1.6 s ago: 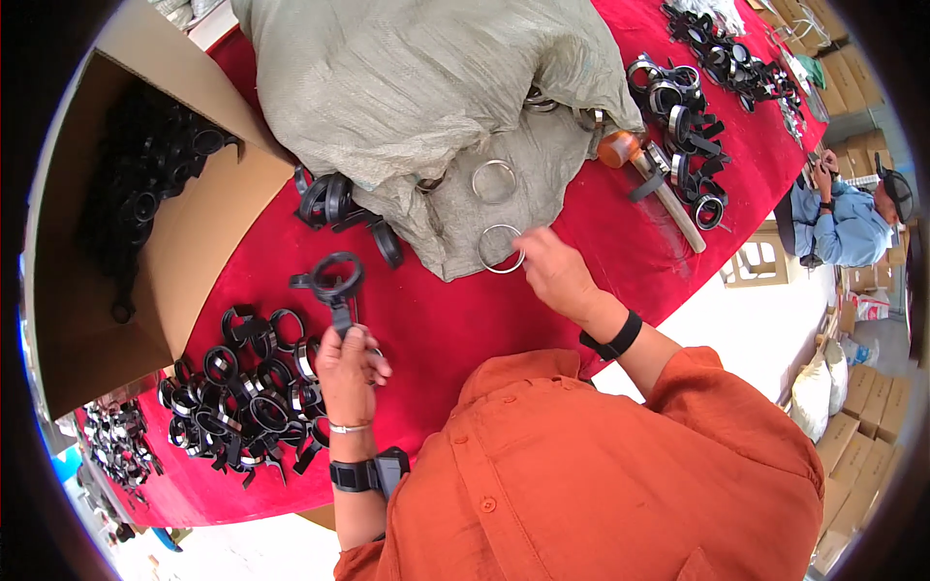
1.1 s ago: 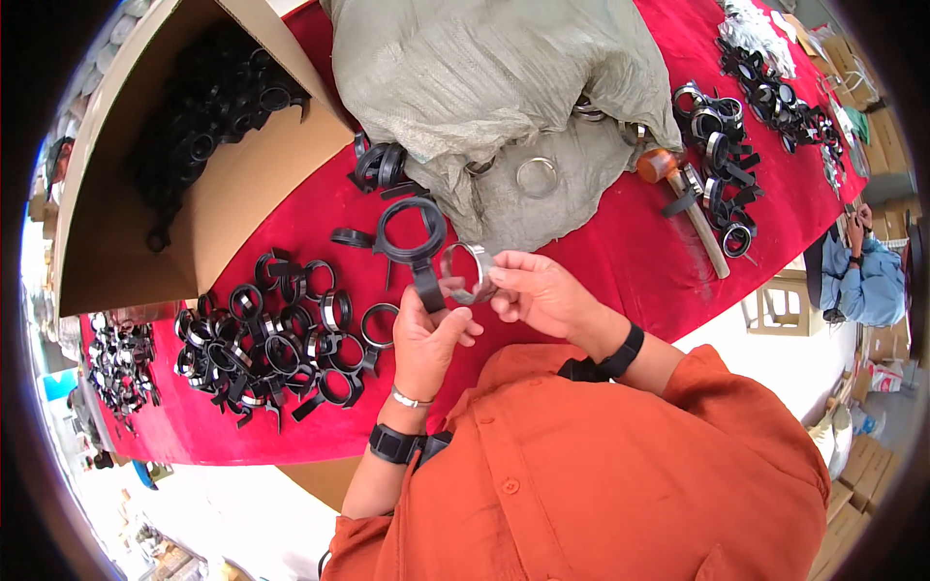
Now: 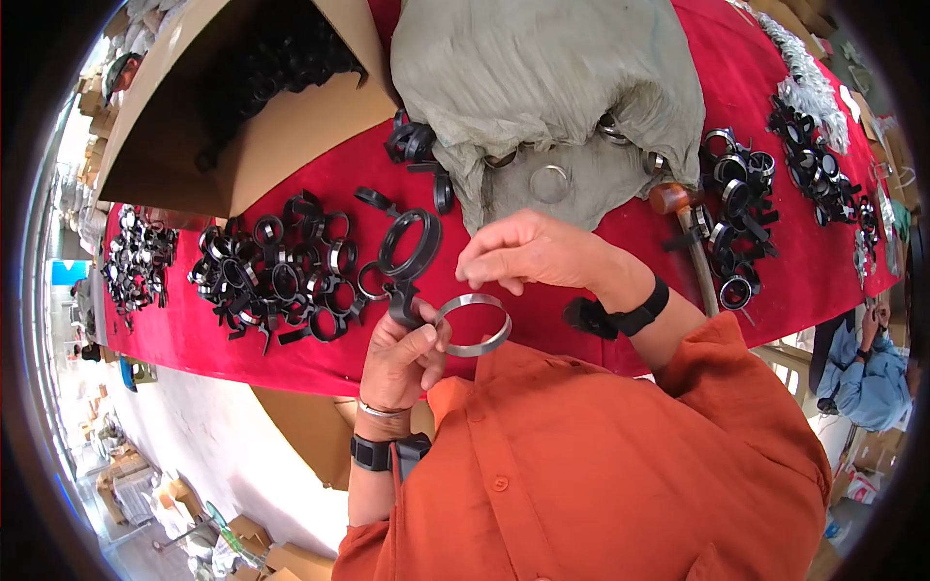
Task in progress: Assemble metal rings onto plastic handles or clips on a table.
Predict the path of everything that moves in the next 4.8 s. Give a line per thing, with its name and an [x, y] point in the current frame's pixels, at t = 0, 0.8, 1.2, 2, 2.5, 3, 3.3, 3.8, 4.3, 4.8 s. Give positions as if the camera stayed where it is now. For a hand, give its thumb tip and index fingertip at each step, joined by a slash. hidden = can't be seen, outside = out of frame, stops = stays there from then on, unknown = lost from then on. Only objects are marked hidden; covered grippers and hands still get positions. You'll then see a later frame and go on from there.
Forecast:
black plastic ring handle: [410, 245] [431, 256] [444, 263] [434, 266] [447, 277] [450, 290] [414, 278] stops
silver metal ring: [472, 324] [442, 242] [440, 256] [434, 265] [447, 277] [450, 290] [414, 278] stops
silver metal ring: [563, 252] [559, 254] [559, 254] [559, 254] [559, 254] [559, 254] [566, 254] [480, 246] [476, 283] [508, 249]
left hand: [424, 326]/[428, 310] [417, 297]/[439, 301] [430, 306]/[440, 289] [413, 287]/[433, 300] [422, 293]/[444, 305] [435, 305]/[436, 312] [393, 296]/[382, 283] [447, 256]/[463, 260] [462, 287]/[469, 278] [402, 212]/[377, 218]
right hand: [476, 272]/[471, 280] [462, 275]/[464, 271] [453, 286]/[450, 276] [455, 278]/[457, 267] [462, 253]/[458, 259] [494, 288]/[498, 282] [572, 280]/[575, 269] [527, 238]/[512, 243] [489, 270]/[487, 279] [526, 263]/[525, 268]

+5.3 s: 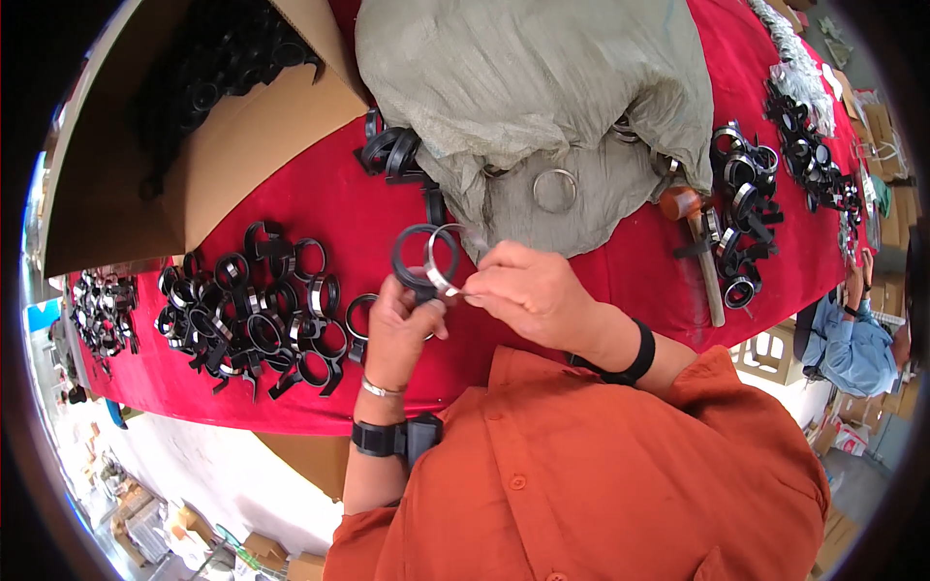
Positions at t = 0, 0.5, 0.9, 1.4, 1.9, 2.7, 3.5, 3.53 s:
silver metal ring: [455, 260] [452, 308] [450, 334] [456, 330] [409, 273] [349, 257] stops
black plastic ring handle: [426, 257] [448, 305] [450, 333] [457, 329] [409, 273] [349, 257] stops
silver metal ring: [554, 190] [554, 190] [554, 190] [554, 190] [554, 190] [532, 231] [434, 337] [431, 342]
silver metal ring: [554, 190] [554, 190] [554, 190] [554, 190] [554, 190] [532, 231] [532, 266] [533, 248]
left hand: [436, 306]/[431, 276] [459, 340]/[453, 318] [412, 342]/[443, 353] [414, 331]/[447, 350] [398, 286]/[393, 299] [458, 268]/[455, 270] [452, 333]/[465, 301] [449, 334]/[461, 302]
right hand: [482, 298]/[478, 291] [475, 338]/[473, 334] [481, 288]/[476, 275] [471, 288]/[463, 303] [500, 277]/[494, 278] [554, 235]/[554, 235] [552, 260]/[556, 267] [551, 253]/[556, 256]

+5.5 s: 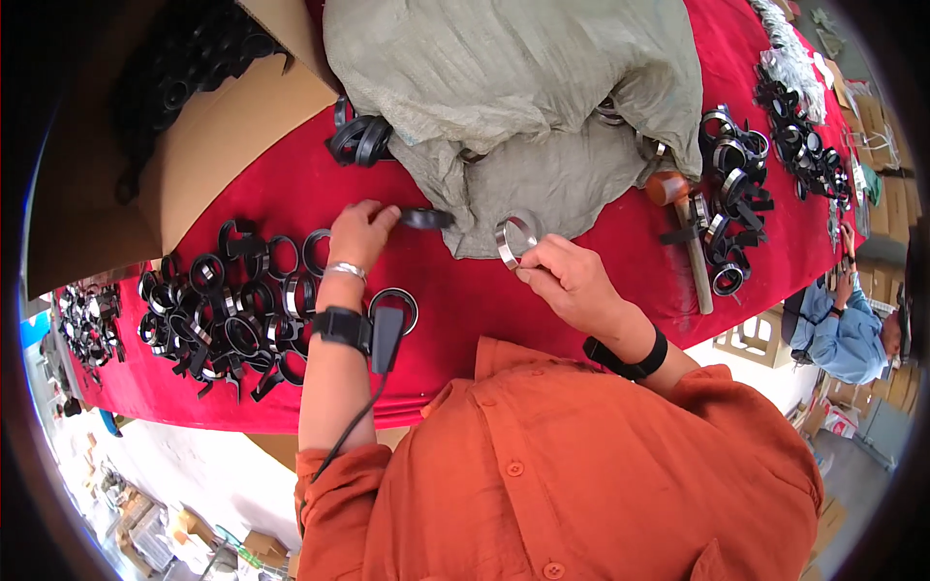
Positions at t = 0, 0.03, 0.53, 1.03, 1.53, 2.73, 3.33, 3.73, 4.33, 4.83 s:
silver metal ring: [516, 243] [518, 242] [509, 255] [482, 271] [461, 293] [364, 266] stops
silver metal ring: [520, 228] [520, 228] [520, 228] [520, 228] hidden [521, 228] [507, 254] [486, 298] [480, 324] [471, 352]
black plastic ring handle: [426, 219] [434, 224] [473, 248] [476, 274] [461, 297] [364, 268] stops
left hand: [388, 210]/[373, 202] [398, 219]/[381, 207] [472, 270]/[452, 262] [478, 311]/[473, 297] [432, 310]/[448, 326] [386, 170]/[370, 168] [420, 261]/[428, 263] [429, 300]/[450, 288] [431, 317]/[448, 305] [420, 352]/[433, 331]
right hand: [527, 274]/[529, 268] [529, 273]/[530, 268] [521, 279]/[522, 273] [489, 311]/[494, 307] [494, 277]/[494, 260] [532, 248]/[535, 252] [551, 233]/[538, 237] [530, 271]/[516, 282] [516, 284]/[494, 288] [507, 310]/[489, 315]

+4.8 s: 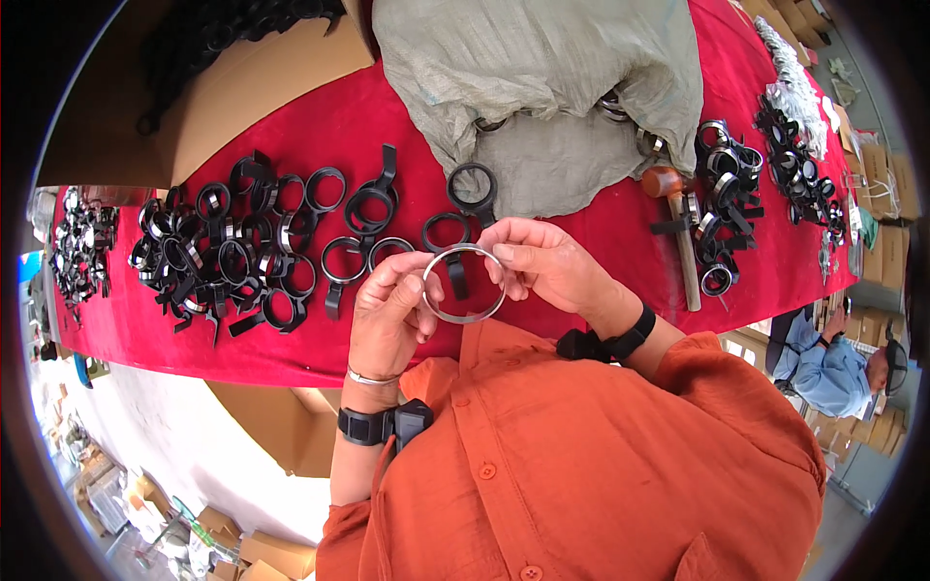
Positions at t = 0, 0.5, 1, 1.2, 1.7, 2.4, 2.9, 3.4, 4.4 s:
silver metal ring: [464, 283] [466, 282] [472, 280] [469, 284] [457, 254] [509, 230] [478, 221] [472, 234] [458, 261]
black plastic ring handle: [446, 235] [446, 235] [446, 235] [446, 235] [446, 235] [446, 234] [459, 234] [467, 240] [458, 261]
left hand: [414, 272]/[429, 257] [439, 281]/[440, 264] [428, 271]/[439, 255] [430, 269]/[439, 256] [434, 256]/[435, 230] [450, 259]/[444, 263] [457, 272]/[458, 251] [457, 285]/[460, 255] [430, 270]/[445, 283]
right hand: [504, 245]/[485, 249] [500, 246]/[480, 253] [511, 255]/[503, 260] [505, 259]/[497, 261] [500, 252]/[495, 237] [523, 259]/[524, 255] [493, 247]/[499, 243] [480, 268]/[481, 262] [489, 229]/[471, 240]

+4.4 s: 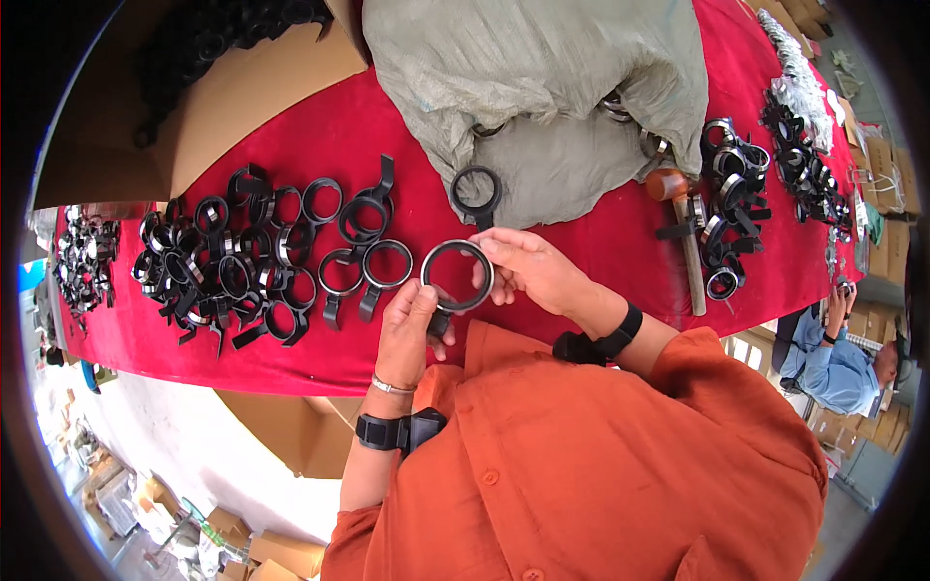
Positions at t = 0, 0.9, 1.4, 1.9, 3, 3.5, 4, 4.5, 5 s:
silver metal ring: [456, 276] [290, 252] [301, 250] stops
black plastic ring handle: [456, 276] [293, 252] [304, 250] stops
silver metal ring: hidden hidden hidden [531, 178] [476, 227] [466, 239] [482, 271] [461, 243] [472, 284]
silver metal ring: hidden hidden hidden [527, 182] [566, 187] stops
left hand: [428, 285]/[444, 297] [292, 297]/[291, 292] [364, 287]/[365, 274] [436, 285]/[440, 277] [461, 247]/[442, 203] [422, 247]/[438, 219] [449, 262]/[462, 233] [442, 252]/[443, 224] [453, 263]/[471, 260]
right hand: [488, 242]/[470, 251] [521, 171]/[515, 166] [501, 152]/[504, 141] [541, 214]/[542, 202] [522, 224]/[506, 241] [513, 227]/[495, 251] [510, 219]/[497, 233] [507, 227]/[495, 236] [519, 295]/[515, 290]

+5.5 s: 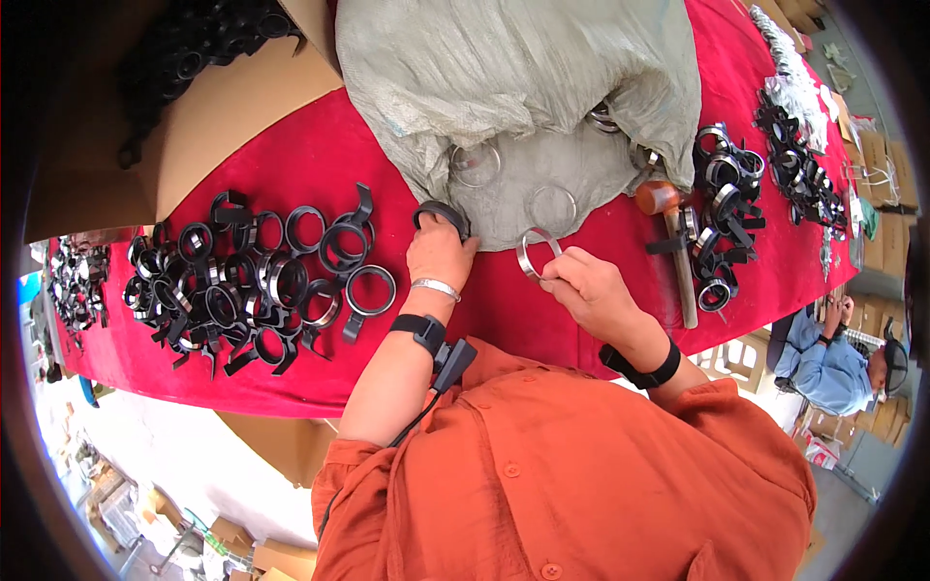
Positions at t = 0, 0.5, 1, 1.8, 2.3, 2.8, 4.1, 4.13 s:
black plastic ring handle: [442, 221] [428, 264] [427, 275] [437, 282] [485, 297] [504, 317] stops
black plastic ring handle: [347, 241] [347, 241] [347, 241] [347, 241] [347, 241] [334, 226] [421, 270] [419, 271]
silver metal ring: [539, 254] [451, 250] [435, 273] [436, 281] [485, 296] [504, 316] stops
silver metal ring: [552, 206] [552, 206] [552, 206] [552, 206] [552, 206] [554, 207] [454, 292] [454, 292]
left hand: [474, 242]/[443, 225] [429, 288]/[410, 251] [423, 311]/[408, 258] [403, 290]/[417, 266] [433, 284]/[419, 275] [336, 252]/[336, 252] [420, 301]/[409, 291] [418, 303]/[407, 292]
right hand: [552, 283]/[554, 278] [475, 282]/[476, 277] [446, 310]/[449, 307] [464, 263]/[452, 260] [496, 278]/[497, 293] [548, 236]/[552, 222] [487, 263]/[480, 261] [489, 263]/[481, 261]

